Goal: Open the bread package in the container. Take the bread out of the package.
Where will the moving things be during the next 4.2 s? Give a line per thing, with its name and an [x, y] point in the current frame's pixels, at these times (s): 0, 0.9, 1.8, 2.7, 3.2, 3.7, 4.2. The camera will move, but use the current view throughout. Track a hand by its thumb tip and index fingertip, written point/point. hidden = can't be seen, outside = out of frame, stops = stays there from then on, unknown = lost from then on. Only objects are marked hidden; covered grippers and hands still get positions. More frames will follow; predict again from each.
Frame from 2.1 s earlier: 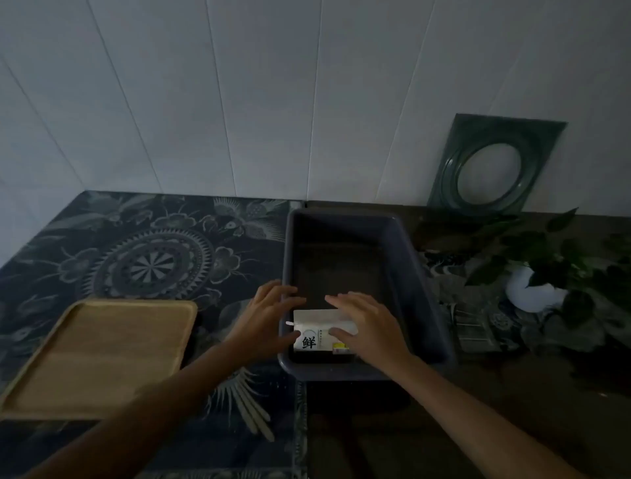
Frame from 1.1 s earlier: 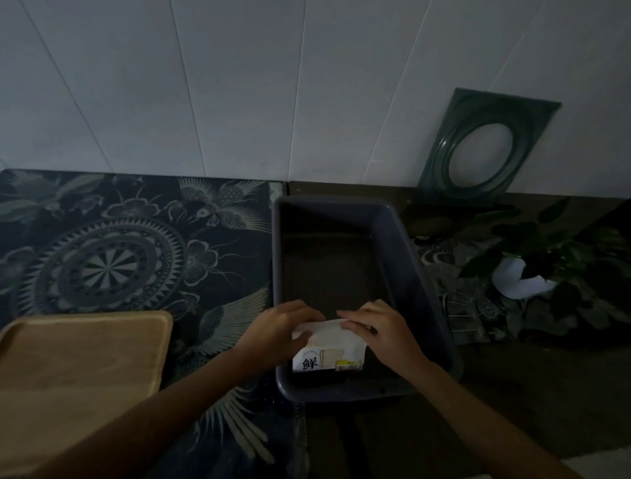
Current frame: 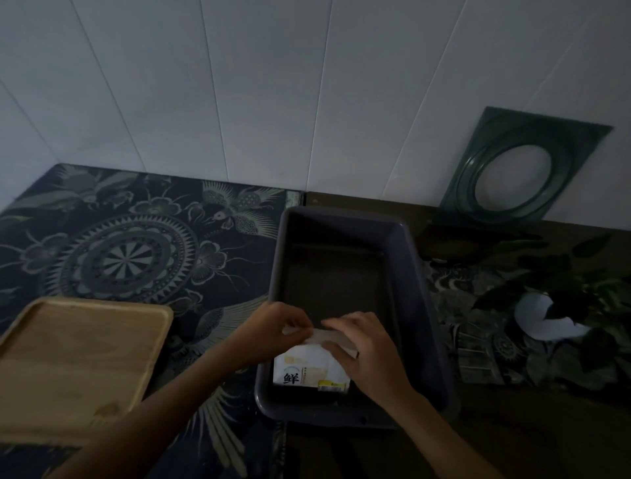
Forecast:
white paper bread bag: [312, 363] [315, 353] [311, 342] [308, 353] [308, 340] [321, 370] [323, 353]
brown bread slice: hidden hidden hidden hidden hidden [340, 339] [359, 285]
brown bread slice: hidden hidden hidden hidden hidden [334, 326] [356, 241]
brown bread slice: hidden hidden hidden hidden hidden [329, 314] [353, 230]
brown bread slice: hidden hidden hidden hidden hidden [325, 301] [350, 221]
left hand: [311, 329]/[313, 329] [308, 295]/[312, 293] [305, 302]/[307, 299] [295, 306]/[298, 299] [297, 302]/[301, 296] [305, 311]/[316, 293] [331, 306]/[325, 240]
right hand: [327, 341]/[325, 322] [332, 420]/[328, 418] [291, 361]/[299, 349] [287, 377]/[296, 338] [304, 359]/[285, 318] [353, 331]/[341, 283] [377, 278]/[368, 222]

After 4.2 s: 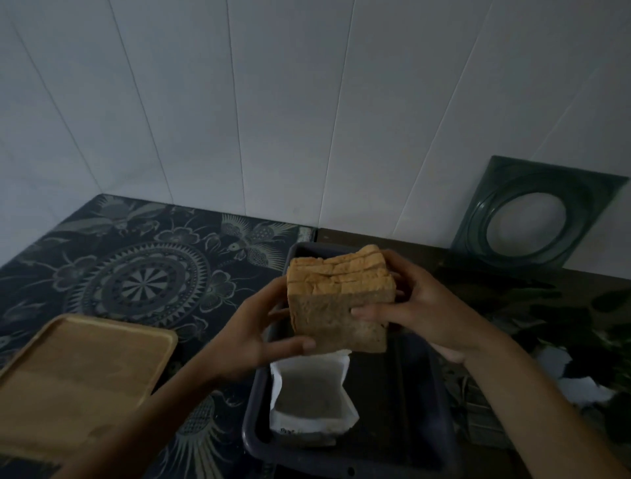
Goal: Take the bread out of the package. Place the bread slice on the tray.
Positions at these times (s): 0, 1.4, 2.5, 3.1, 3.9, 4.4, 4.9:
brown bread slice: [341, 322] [110, 332] [101, 412] [98, 409] [90, 406] [46, 389] [25, 394]
brown bread slice: [340, 279] hidden hidden hidden hidden [79, 407] [79, 407]
left hand: [313, 341]/[313, 277] [55, 323]/[83, 311] [69, 399]/[83, 397] [70, 387]/[77, 378] [57, 386]/[66, 373] [2, 371]/[13, 359] outside
right hand: [356, 316]/[353, 262] [104, 325]/[123, 319] [98, 400]/[98, 403] [89, 424]/[117, 400] [95, 393]/[108, 394] [40, 389]/[67, 374] [12, 388]/[39, 378]

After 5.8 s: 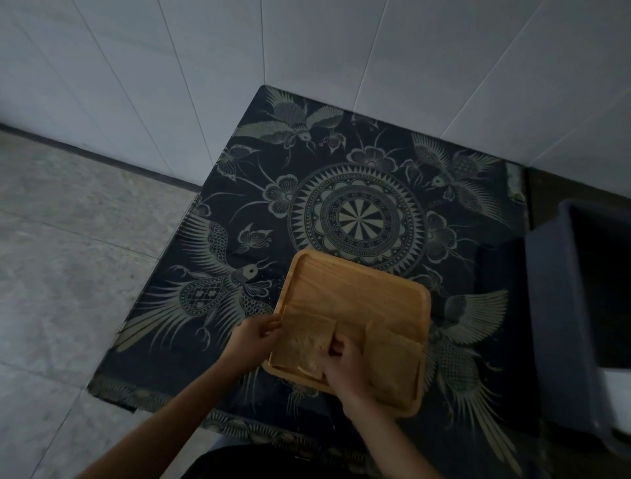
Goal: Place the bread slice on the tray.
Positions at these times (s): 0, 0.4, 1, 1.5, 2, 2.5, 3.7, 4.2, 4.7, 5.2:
brown bread slice: [392, 363] [392, 363] [392, 363] [392, 363] [393, 366] [393, 366] [320, 286] stops
left hand: [279, 331]/[287, 315] [274, 332]/[283, 326] [293, 321]/[297, 312] [357, 328]/[363, 325] [383, 349]/[380, 342] [376, 354]/[375, 344] [303, 276]/[302, 267] [295, 274]/[299, 267] [296, 273]/[299, 267] [305, 280]/[305, 265]
right hand: [315, 344]/[325, 336] [317, 347]/[320, 337] [339, 339]/[341, 332] [428, 342]/[424, 338] [415, 365]/[414, 359] [411, 362]/[414, 358] [335, 289]/[346, 282] [337, 290]/[344, 285] [337, 289]/[345, 279] [390, 296]/[389, 290]

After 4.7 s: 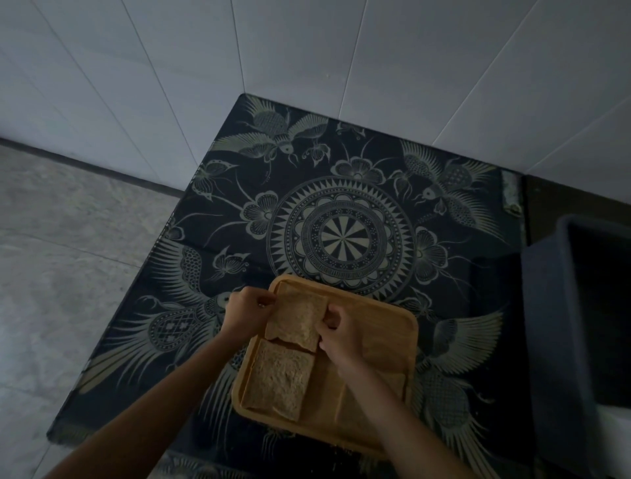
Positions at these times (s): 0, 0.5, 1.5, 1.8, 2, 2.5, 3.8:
brown bread slice: [361, 407] [361, 407] [369, 405] [367, 411] [369, 414] [389, 403] [379, 340]
left hand: [271, 303]/[275, 297] [278, 313]/[280, 296] [345, 402]/[343, 381] [345, 411]/[342, 389] [346, 410]/[343, 391] [373, 395]/[377, 388] [356, 338]/[359, 333]
right hand: [316, 319]/[326, 306] [370, 330]/[371, 321] [396, 412]/[396, 410] [395, 414]/[394, 409] [396, 417]/[396, 412] [400, 414]/[403, 421] [401, 347]/[404, 339]

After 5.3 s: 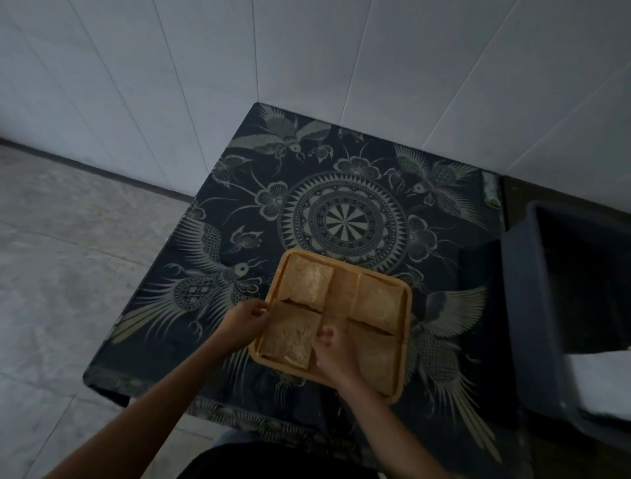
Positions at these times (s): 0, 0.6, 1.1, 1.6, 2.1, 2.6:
left hand: [268, 313]/[268, 307] [270, 308]/[273, 303] [269, 310]/[272, 310] [335, 315]/[336, 313] [352, 334]/[348, 327] [352, 332]/[367, 333]
right hand: [313, 333]/[322, 326] [315, 330]/[318, 323] [321, 331]/[319, 323] [402, 342]/[398, 334] [395, 363]/[393, 357] [395, 367]/[393, 370]

